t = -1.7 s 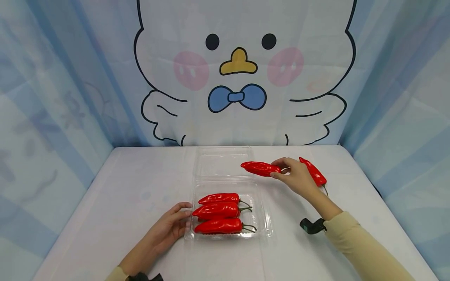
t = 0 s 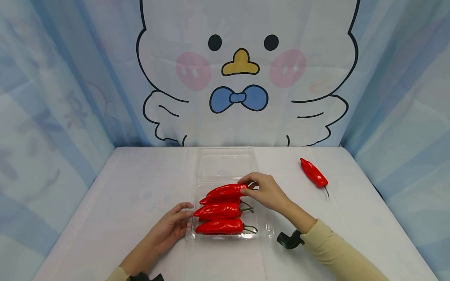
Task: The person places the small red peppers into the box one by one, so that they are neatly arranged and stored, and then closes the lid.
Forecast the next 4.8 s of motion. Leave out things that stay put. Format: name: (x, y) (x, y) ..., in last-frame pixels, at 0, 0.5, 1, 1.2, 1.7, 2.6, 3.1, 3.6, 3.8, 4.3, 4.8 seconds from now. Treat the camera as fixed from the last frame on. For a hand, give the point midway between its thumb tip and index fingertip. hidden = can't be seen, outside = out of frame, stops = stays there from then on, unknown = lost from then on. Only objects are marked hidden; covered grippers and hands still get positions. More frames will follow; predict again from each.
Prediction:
small red pepper: (227, 192) (222, 195) (219, 199) stops
right hand: (241, 187) (237, 188) (234, 190) (234, 190) (236, 189) (255, 178) (272, 175) (297, 173) (305, 172) (319, 173) (322, 176)

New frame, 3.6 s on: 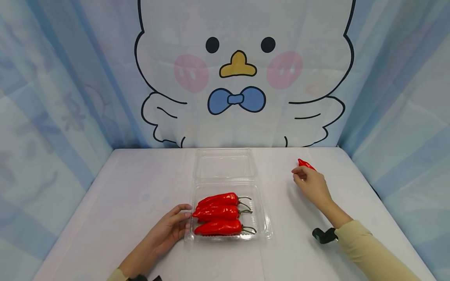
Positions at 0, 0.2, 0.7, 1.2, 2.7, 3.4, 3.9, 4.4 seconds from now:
small red pepper: (311, 172) (311, 172) (310, 174) (310, 174) (300, 177) (300, 174) (297, 173) (291, 173)
right hand: (294, 173) (303, 172) (317, 173) (320, 176) (311, 180) (310, 177) (307, 176) (302, 175)

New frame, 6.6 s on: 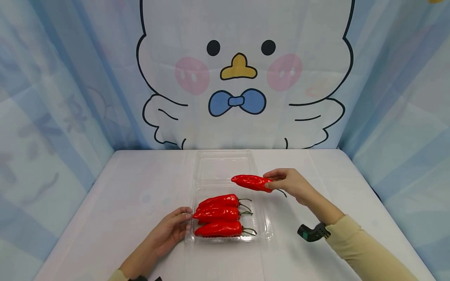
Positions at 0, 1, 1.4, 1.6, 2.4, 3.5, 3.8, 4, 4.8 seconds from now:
small red pepper: (252, 183) (240, 190) (233, 190) (230, 190) (219, 192) (220, 191) (220, 191) (221, 191) (223, 184)
clear plastic box with hinged lid: (227, 211) (227, 211) (227, 211) (227, 211) (227, 211) (227, 211) (227, 209) (228, 208) (229, 201)
left hand: (194, 212) (194, 211) (194, 211) (194, 211) (193, 212) (193, 189) (196, 186) (197, 183) (200, 175)
right hand: (265, 180) (253, 184) (245, 184) (242, 184) (232, 187) (258, 180) (256, 181) (256, 180) (259, 173)

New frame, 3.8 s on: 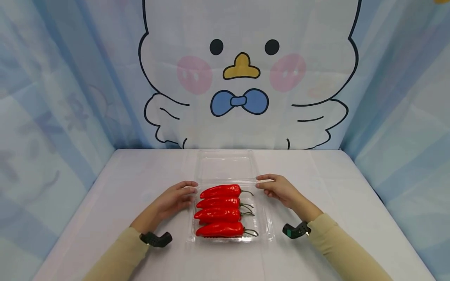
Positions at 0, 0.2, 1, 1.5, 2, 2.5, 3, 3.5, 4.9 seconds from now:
small red pepper: (219, 204) (220, 203) (223, 195) (225, 190) (225, 190) (225, 190) (225, 190) (225, 190) hidden
small red pepper: (221, 191) (222, 191) (225, 185) (226, 179) (227, 180) (227, 180) (227, 180) (227, 180) hidden
clear plastic box with hinged lid: (229, 210) (229, 209) (230, 202) (232, 196) (232, 195) (233, 195) (234, 197) (234, 197) hidden
left hand: (198, 186) (198, 183) (201, 175) (203, 170) (203, 170) (202, 173) (203, 175) (200, 191) unknown
right hand: (258, 181) (258, 181) (261, 174) (261, 170) (261, 170) (264, 173) (266, 178) (270, 198) unknown

